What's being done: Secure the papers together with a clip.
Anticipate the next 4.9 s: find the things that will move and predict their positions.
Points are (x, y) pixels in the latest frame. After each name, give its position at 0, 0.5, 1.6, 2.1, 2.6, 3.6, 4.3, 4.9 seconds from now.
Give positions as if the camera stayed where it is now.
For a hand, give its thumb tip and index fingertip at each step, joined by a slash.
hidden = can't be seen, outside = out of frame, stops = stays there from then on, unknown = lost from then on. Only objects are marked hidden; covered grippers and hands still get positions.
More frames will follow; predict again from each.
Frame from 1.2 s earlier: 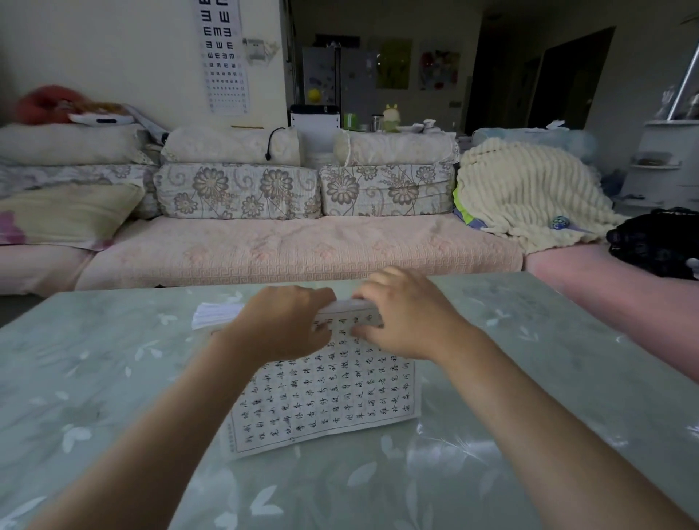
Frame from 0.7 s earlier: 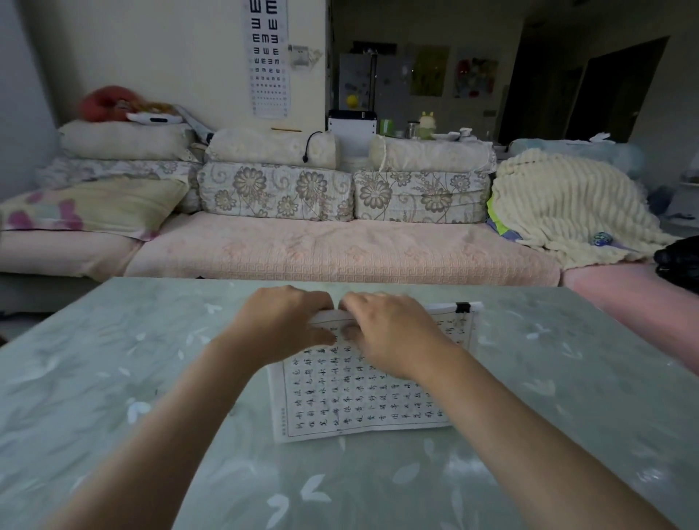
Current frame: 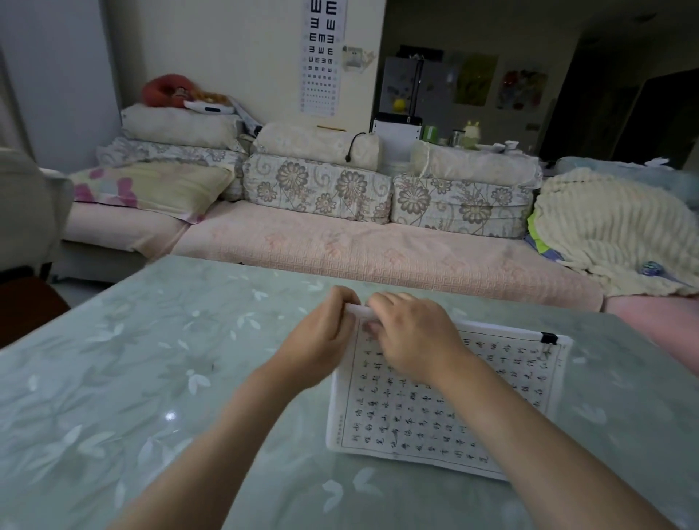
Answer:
stack of handwritten calligraphy papers: (442, 393) (439, 377) (444, 370) (443, 366) (441, 366) (438, 369) (436, 369) (432, 363)
black binder clip: (293, 391) (292, 394) (345, 447) (345, 447) (356, 363) (371, 295) stops
left hand: (351, 310)/(357, 310) (296, 399)/(304, 397) (357, 307)/(359, 307) (357, 299)/(361, 304) (357, 298)/(360, 305) (358, 296)/(365, 294) stops
right hand: (365, 318)/(373, 316) (369, 314)/(378, 311) (376, 299)/(377, 304) (352, 395)/(345, 393) (362, 357)/(353, 364) (372, 283)/(373, 301) (369, 284)/(366, 292) (376, 273)/(365, 272)

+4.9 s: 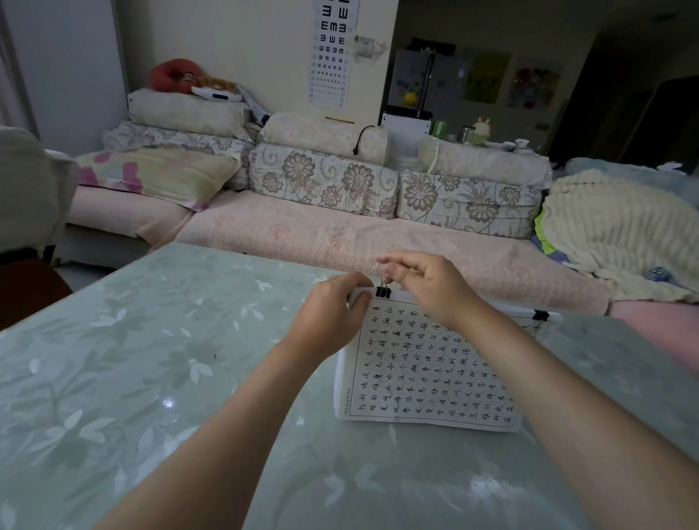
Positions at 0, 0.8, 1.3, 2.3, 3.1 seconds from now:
stack of handwritten calligraphy papers: (440, 362) (442, 361) (448, 360) (441, 328) (422, 397)
black binder clip: (383, 292) (386, 293) (388, 294) (358, 293) (352, 440)
left hand: (367, 291)/(370, 290) (370, 291)/(373, 294) (372, 290)/(374, 297) (436, 280)/(434, 276) (372, 382)/(365, 386)
right hand: (386, 268)/(375, 266) (370, 287)/(400, 310) (391, 311)/(418, 310) (503, 309)/(588, 262) (470, 394)/(463, 390)

